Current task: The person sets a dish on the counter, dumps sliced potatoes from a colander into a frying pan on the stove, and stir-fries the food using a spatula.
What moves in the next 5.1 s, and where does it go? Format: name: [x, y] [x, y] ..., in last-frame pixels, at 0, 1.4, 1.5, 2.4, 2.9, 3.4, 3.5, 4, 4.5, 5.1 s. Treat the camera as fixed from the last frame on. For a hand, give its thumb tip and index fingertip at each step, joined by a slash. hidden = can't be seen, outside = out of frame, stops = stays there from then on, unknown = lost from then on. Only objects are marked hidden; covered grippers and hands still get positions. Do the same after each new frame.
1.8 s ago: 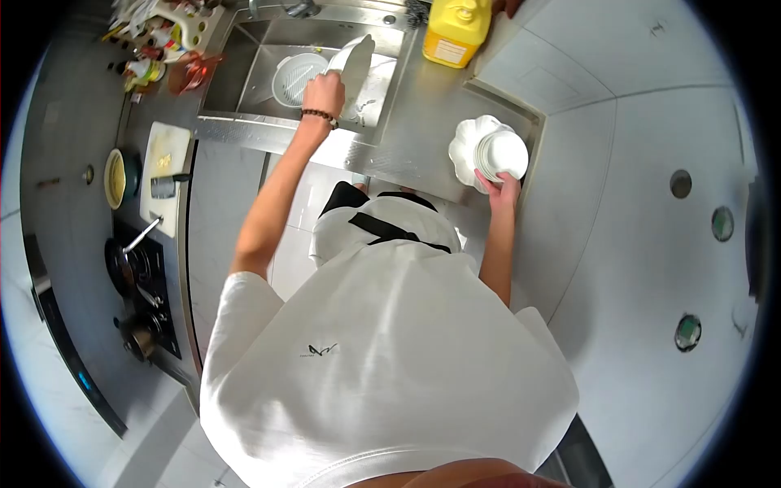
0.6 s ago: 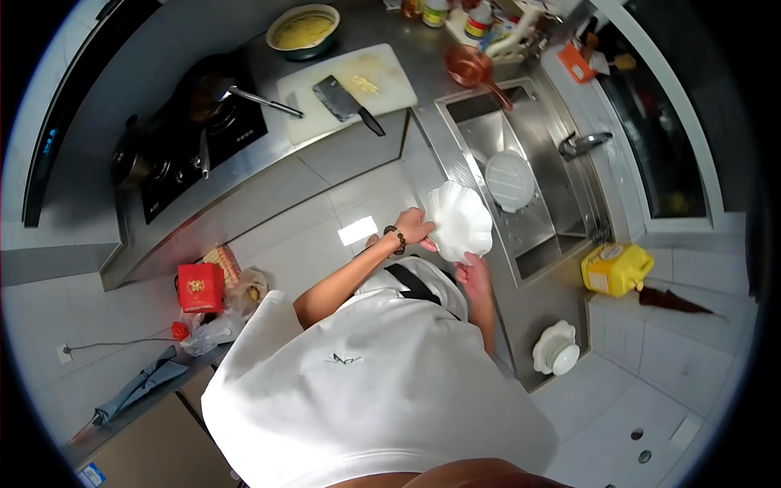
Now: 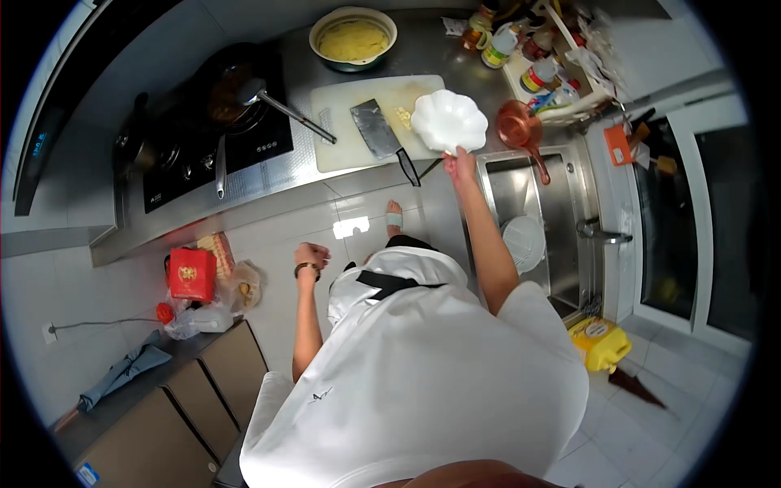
white scalloped dish: [449, 122] [454, 76] stops
metal spatula: [286, 111] [276, 104] [276, 103] [250, 80] [252, 75] [258, 78] [256, 78] [254, 77] [257, 70] [252, 68]
left hand: [321, 250]/[326, 253] [206, 176]/[227, 181] [207, 155]/[227, 160] [226, 151]/[235, 162] [225, 155]/[235, 170] [229, 149]/[236, 162] [229, 155]/[238, 169] [235, 146]/[236, 157] [241, 171]/[241, 173] [240, 163]/[240, 169]
right hand: [456, 146]/[449, 148] [306, 133]/[312, 121] [308, 131]/[312, 125] [273, 81]/[281, 75] [277, 77]/[285, 69] [284, 81]/[291, 74] [280, 80]/[286, 74] [278, 81]/[286, 74] [281, 75]/[290, 67] [279, 75]/[289, 69]

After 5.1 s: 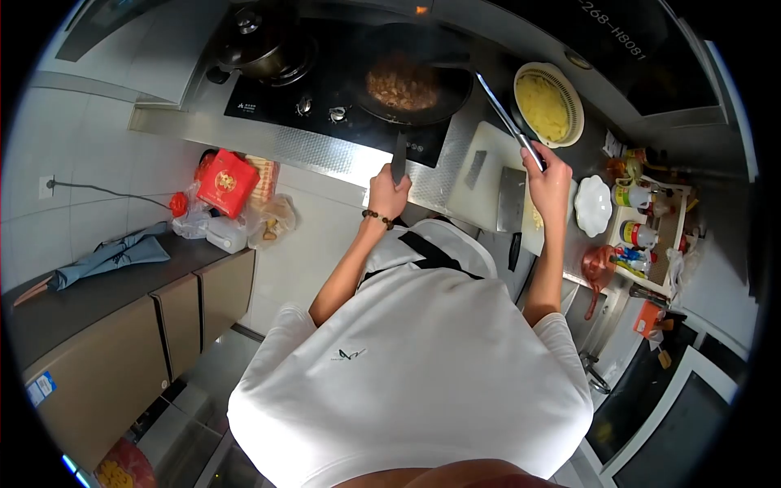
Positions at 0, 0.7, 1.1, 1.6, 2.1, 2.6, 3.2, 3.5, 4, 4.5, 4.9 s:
metal spatula: [499, 109] [509, 116] [515, 121] [526, 126] [510, 128] [502, 127] [479, 133] [476, 135] [589, 179] [602, 240] [595, 247]
black frying pan: [409, 74] [411, 77] [408, 84] [405, 87] [408, 68] [409, 64] [407, 64] [415, 66] [428, 72] stops
left hand: [406, 177]/[397, 177] [408, 184]/[401, 184] [408, 201]/[400, 198] [402, 198]/[393, 193] [407, 171]/[400, 171] [409, 159]/[398, 157] [391, 154]/[398, 170] [399, 158]/[402, 170] [396, 154]/[398, 171] [402, 147]/[401, 159] [402, 148]/[402, 160]
right hand: [526, 153]/[532, 149] [534, 159]/[541, 154] [540, 164]/[546, 158] [549, 166]/[555, 162] [536, 165]/[540, 160] [522, 177]/[526, 171] [497, 174]/[501, 167] [486, 170]/[491, 161] [559, 221]/[565, 212] [568, 269]/[575, 265] [562, 268]/[571, 267]

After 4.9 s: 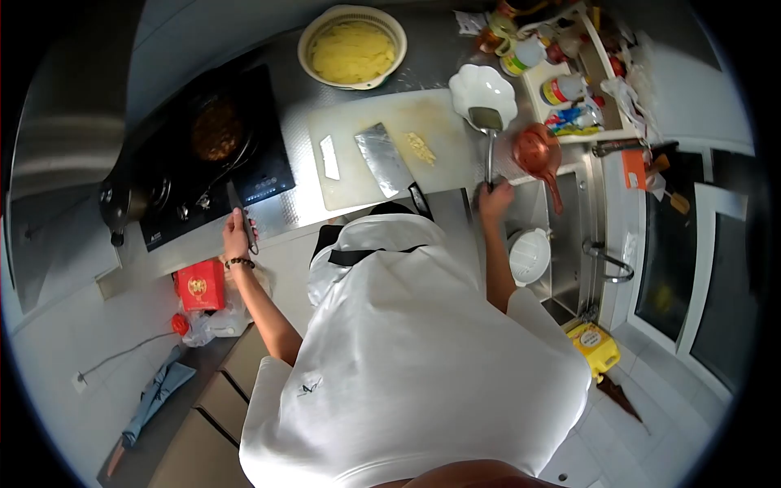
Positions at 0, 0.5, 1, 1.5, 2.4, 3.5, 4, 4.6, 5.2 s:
metal spatula: [491, 148] [467, 148] [467, 148] [467, 148] [467, 148] hidden hidden hidden hidden
black frying pan: [218, 127] [212, 130] [206, 136] [200, 140] [199, 136] [194, 148] stops
cream plastic colander: [353, 48] [353, 48] [352, 48] [361, 58] [371, 35] [362, 32] [359, 36] [356, 40] [358, 33]
right hand: [488, 184]/[498, 177] [372, 82]/[375, 102] [367, 79]/[370, 89] [377, 63]/[383, 78] [396, 53]/[395, 56] [394, 53]/[391, 52] [390, 56]/[388, 58] stops

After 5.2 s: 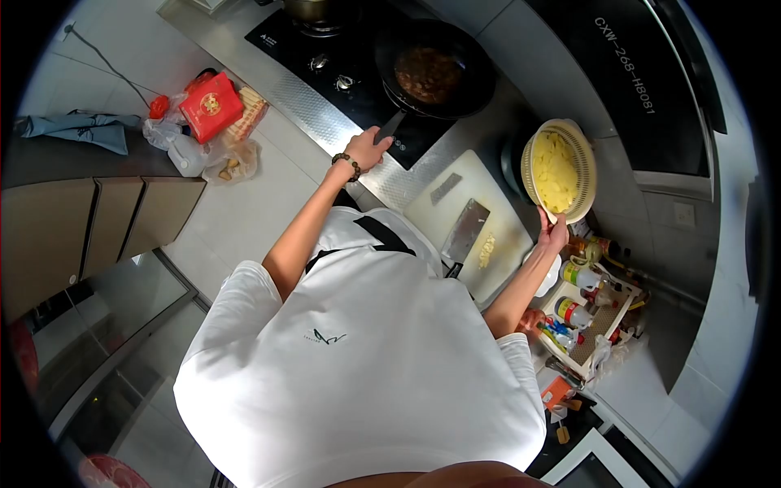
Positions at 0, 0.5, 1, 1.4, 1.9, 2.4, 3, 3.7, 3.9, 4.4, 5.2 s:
left hand: [392, 140]/[380, 133] [391, 141]/[382, 136] [391, 143]/[376, 141] [394, 146]/[379, 144] [395, 145]/[380, 138] [398, 142]/[384, 141] [399, 142]/[385, 140] [403, 133]/[391, 146] [403, 132]/[390, 147] [397, 143]/[387, 144] [396, 160]/[388, 160]
right hand: [558, 209]/[554, 207] [555, 217]/[553, 213] [555, 214]/[553, 212] [560, 218]/[557, 215] [559, 220]/[557, 216] [559, 222]/[556, 219] [559, 223]/[555, 219] [560, 220]/[556, 215] [559, 220]/[557, 216] [562, 221]/[562, 216] [565, 224]/[563, 218]

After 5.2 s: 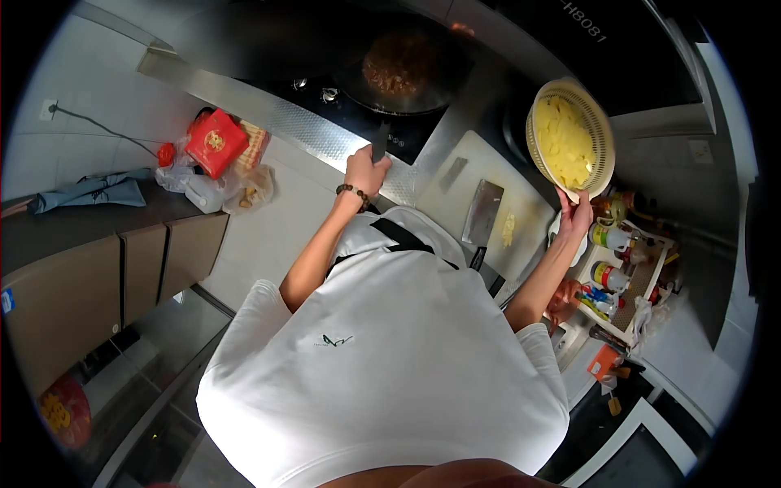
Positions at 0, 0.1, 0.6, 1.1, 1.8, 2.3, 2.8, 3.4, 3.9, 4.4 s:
left hand: [389, 161]/[383, 162] [390, 154]/[383, 152] [389, 163]/[382, 164] [381, 165]/[376, 168] [384, 164]/[377, 165] [387, 152]/[380, 153] [385, 173]/[376, 172] [379, 165]/[369, 164] [390, 143]/[380, 143] [393, 143]/[382, 139]

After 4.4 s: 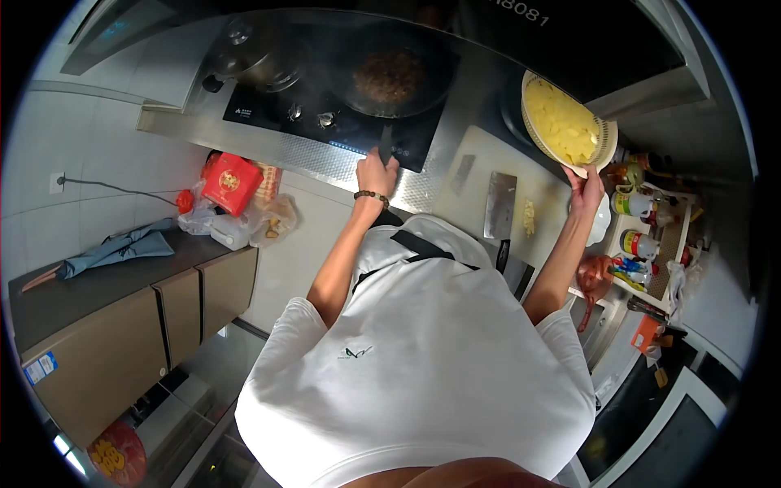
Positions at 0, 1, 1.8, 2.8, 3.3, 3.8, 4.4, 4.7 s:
black frying pan: [392, 71] [392, 79] [385, 78] [387, 78] [375, 85] [382, 85] stops
cream plastic colander: [567, 123] [567, 111] [571, 111] [556, 98] [445, 44] [417, 46] [414, 27] [403, 37]
left hand: [393, 158]/[382, 155] [397, 155]/[393, 166] [397, 155]/[392, 167] stops
right hand: [586, 163]/[583, 157] [583, 154]/[581, 148] [586, 155]/[586, 145] [585, 144]/[581, 139] [496, 48]/[506, 57] [448, 39]/[455, 24] [448, 31]/[451, 31] [444, 41]/[452, 44]

